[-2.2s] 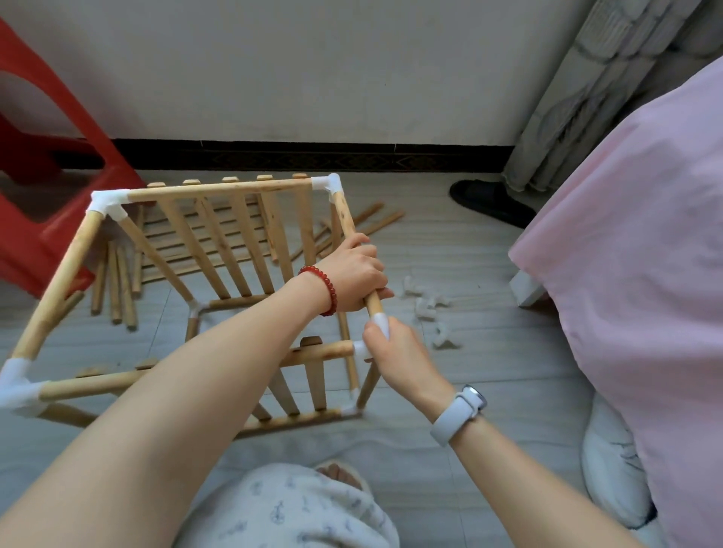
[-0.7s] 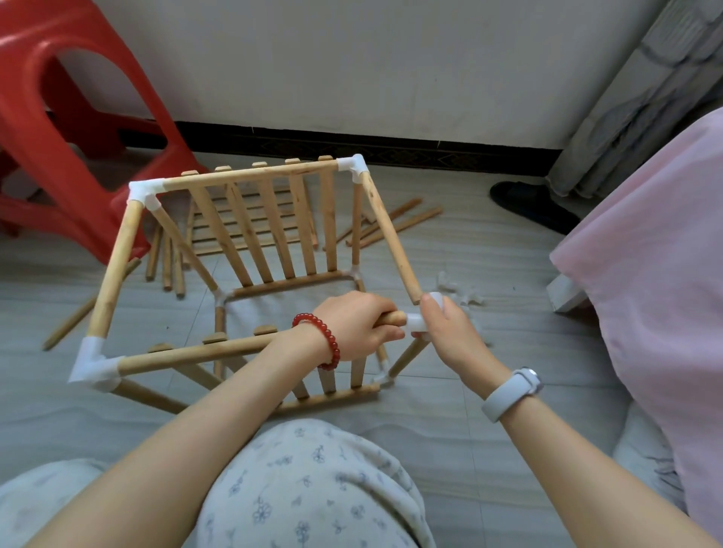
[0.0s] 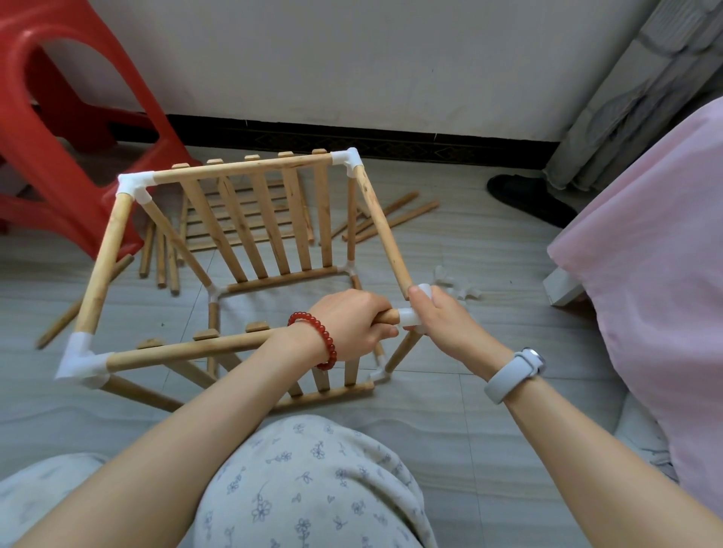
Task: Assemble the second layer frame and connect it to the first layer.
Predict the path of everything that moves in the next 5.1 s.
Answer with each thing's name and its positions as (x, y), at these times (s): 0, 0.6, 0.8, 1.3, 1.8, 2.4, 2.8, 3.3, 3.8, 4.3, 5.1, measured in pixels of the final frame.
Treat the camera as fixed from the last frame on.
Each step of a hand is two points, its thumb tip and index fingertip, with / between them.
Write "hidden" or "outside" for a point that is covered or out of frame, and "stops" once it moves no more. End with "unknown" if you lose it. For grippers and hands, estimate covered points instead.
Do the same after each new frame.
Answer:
wooden slatted rack frame: (249, 282) (248, 282) (245, 282) (240, 281) (183, 285) (111, 295) (108, 298) (112, 293) (141, 272) (180, 257) (208, 237)
white plastic corner connector: (381, 374) (378, 373) (377, 375) (367, 384) (260, 443) (125, 482) (118, 486) (124, 479) (189, 432) (242, 400) (276, 363)
left hand: (400, 323)/(387, 326) (400, 326)/(395, 310) (392, 322)/(374, 312) (374, 327)/(356, 323) (188, 369)/(204, 355) (25, 395)/(64, 395) (25, 398)/(70, 392) (51, 386)/(58, 347) (103, 357)/(90, 301) (187, 390)/(197, 370) (250, 378)/(250, 364)
right hand: (410, 281)/(411, 308) (414, 271)/(402, 308) (412, 272)/(401, 303) (392, 281)/(378, 300) (301, 325)/(273, 307) (90, 393)/(104, 382) (89, 380)/(102, 376) (120, 356)/(131, 350) (214, 293)/(195, 284) (273, 378)/(272, 348) (279, 341)/(275, 347)

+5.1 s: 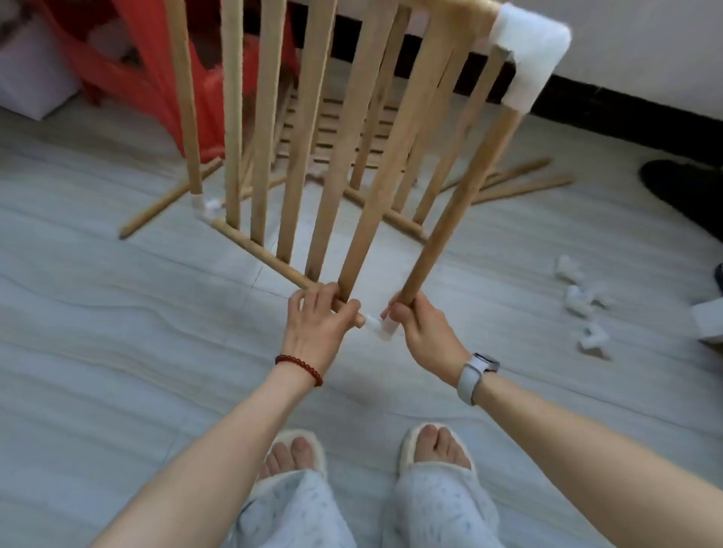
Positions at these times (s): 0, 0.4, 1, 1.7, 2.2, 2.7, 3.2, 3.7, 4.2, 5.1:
wooden slatted rack frame: (339, 153) (403, 143) (285, 229) (286, 232) (276, 227) (264, 223) stops
white plastic corner connector: (383, 327) (430, 349) (448, 349) (445, 346) (439, 338) (436, 332) (456, 333) (445, 330) (443, 336) (450, 329)
left hand: (344, 333)/(350, 318) (398, 321)/(388, 318) (395, 356)/(403, 330) (423, 356)/(415, 323) (442, 351)/(401, 342) (442, 333)/(399, 331) (445, 338)/(399, 333) (439, 340)/(403, 335) (438, 351)/(403, 331) (429, 354)/(403, 342)
right hand: (395, 302)/(390, 308) (456, 296)/(447, 313) (448, 278)/(435, 302) (435, 303)/(438, 316) (442, 279)/(437, 303) (442, 264)/(433, 292) (471, 334)/(467, 287) (443, 341)/(422, 300) (438, 342)/(428, 284) (439, 344)/(459, 265)

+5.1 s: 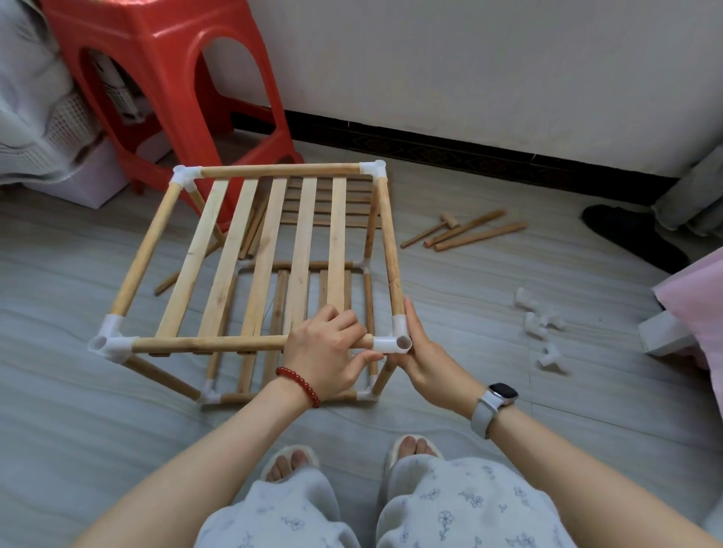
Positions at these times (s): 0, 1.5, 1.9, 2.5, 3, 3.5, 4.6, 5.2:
wooden slatted rack frame: (269, 273) (267, 227) (257, 241) (305, 284) (310, 286) (330, 287) (352, 278) (357, 278)
white plastic corner connector: (396, 339) (280, 56) (180, 113) (204, 350) (207, 351) hidden (246, 325) (251, 351)
left hand: (379, 354)/(360, 347) (280, 112)/(297, 101) (125, 107)/(153, 145) (191, 313)/(155, 290) (199, 315)/(180, 307) (187, 313)/(182, 317) (239, 259)/(252, 289) (246, 257)/(260, 290)
right hand: (390, 350)/(399, 293) (310, 140)/(314, 81) (299, 204)/(285, 190) (268, 348)/(277, 332) (239, 363)/(260, 341) (244, 358)/(267, 335) (212, 338)/(266, 344) (233, 364)/(271, 353)

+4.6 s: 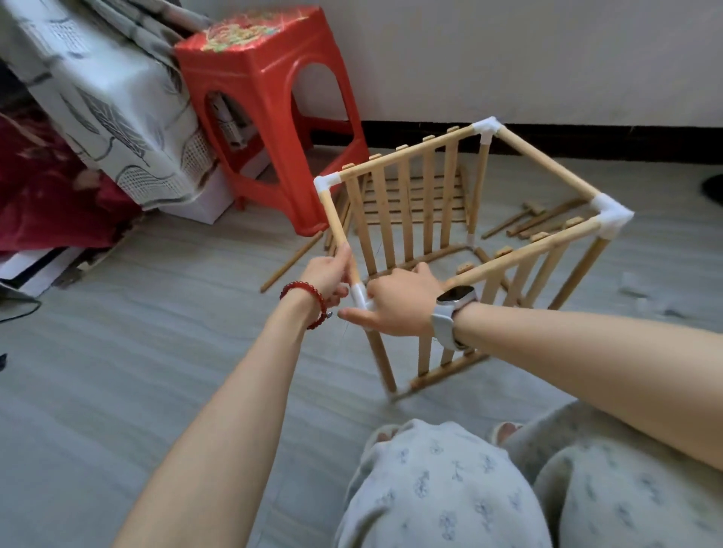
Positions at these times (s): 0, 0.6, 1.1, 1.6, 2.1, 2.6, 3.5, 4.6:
wooden slatted rack frame: (452, 254) (457, 253) (456, 255) (458, 253) (440, 245) (436, 234) (423, 248) (420, 250)
white plastic corner connector: (360, 298) (368, 318) (372, 318) (372, 290) (406, 192) (543, 169) (625, 241) (562, 269)
left hand: (348, 243)/(359, 270) (353, 243)/(365, 271) (387, 349)/(393, 342) (378, 318)/(386, 307) (385, 232)/(399, 221) (508, 190)/(506, 184) (522, 260)/(505, 256) (516, 258)/(502, 252)
right hand: (335, 308)/(377, 315) (354, 329)/(385, 320) (360, 337)/(382, 319) (354, 297)/(382, 292) (406, 178)/(417, 205) (568, 149)/(530, 184) (634, 230)/(610, 236) (569, 243)/(547, 261)

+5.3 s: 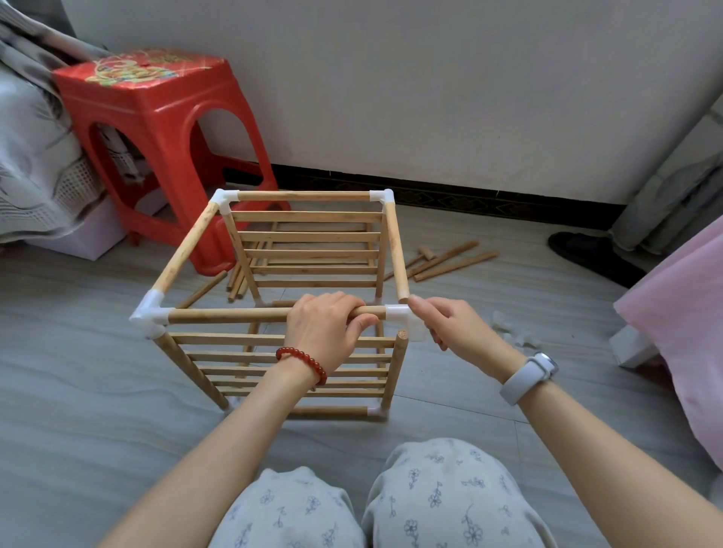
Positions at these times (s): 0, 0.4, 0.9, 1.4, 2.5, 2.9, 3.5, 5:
wooden slatted rack frame: (290, 301) (290, 302) (285, 301) (286, 301) (286, 301) (286, 302) (282, 303) (228, 308)
white plastic corner connector: (407, 316) (410, 311) (429, 310) (435, 325) (426, 317) (409, 324) (400, 332) (263, 361)
left hand: (373, 308)/(366, 303) (373, 300)/(365, 294) (372, 312)/(366, 308) (371, 315)/(367, 310) (370, 318)/(366, 313) (369, 318)/(365, 314) (366, 325)/(362, 321) (273, 369)/(258, 352)
right hand: (407, 296)/(405, 322) (413, 293)/(410, 306) (431, 313)/(420, 295) (428, 319)/(422, 318) (422, 318)/(426, 309) (410, 313)/(402, 314) (394, 312)/(396, 341) (275, 354)/(266, 334)

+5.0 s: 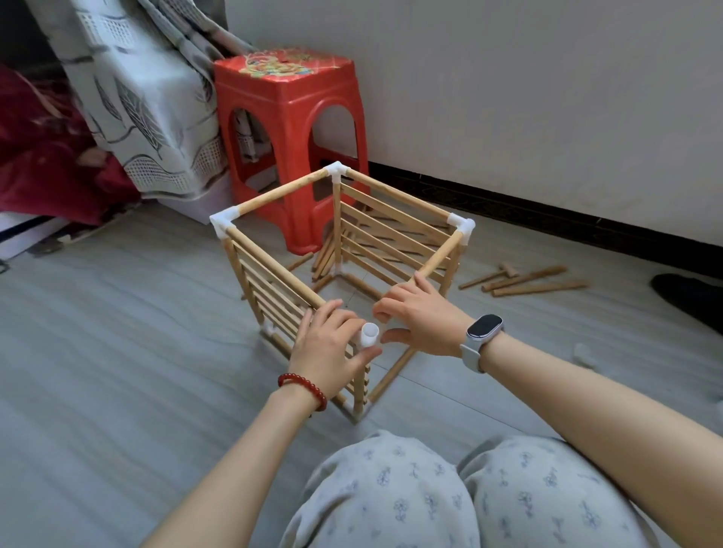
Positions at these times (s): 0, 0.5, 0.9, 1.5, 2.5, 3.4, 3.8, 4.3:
white plastic corner connector: (367, 336) (364, 340) (366, 340) (363, 345) (371, 324) (379, 314) (446, 308) (381, 285)
left hand: (376, 345)/(362, 327) (370, 351)/(357, 340) (366, 358)/(359, 330) (367, 369)/(365, 343) (377, 327)/(370, 307) (355, 295)/(355, 291) (326, 329)/(324, 278) (344, 333)/(340, 321)
right hand: (378, 332)/(370, 312) (381, 331)/(363, 315) (377, 337)/(364, 322) (385, 326)/(373, 319) (380, 326)/(370, 306) (371, 312)/(383, 302) (430, 313)/(425, 300) (368, 273)/(369, 295)

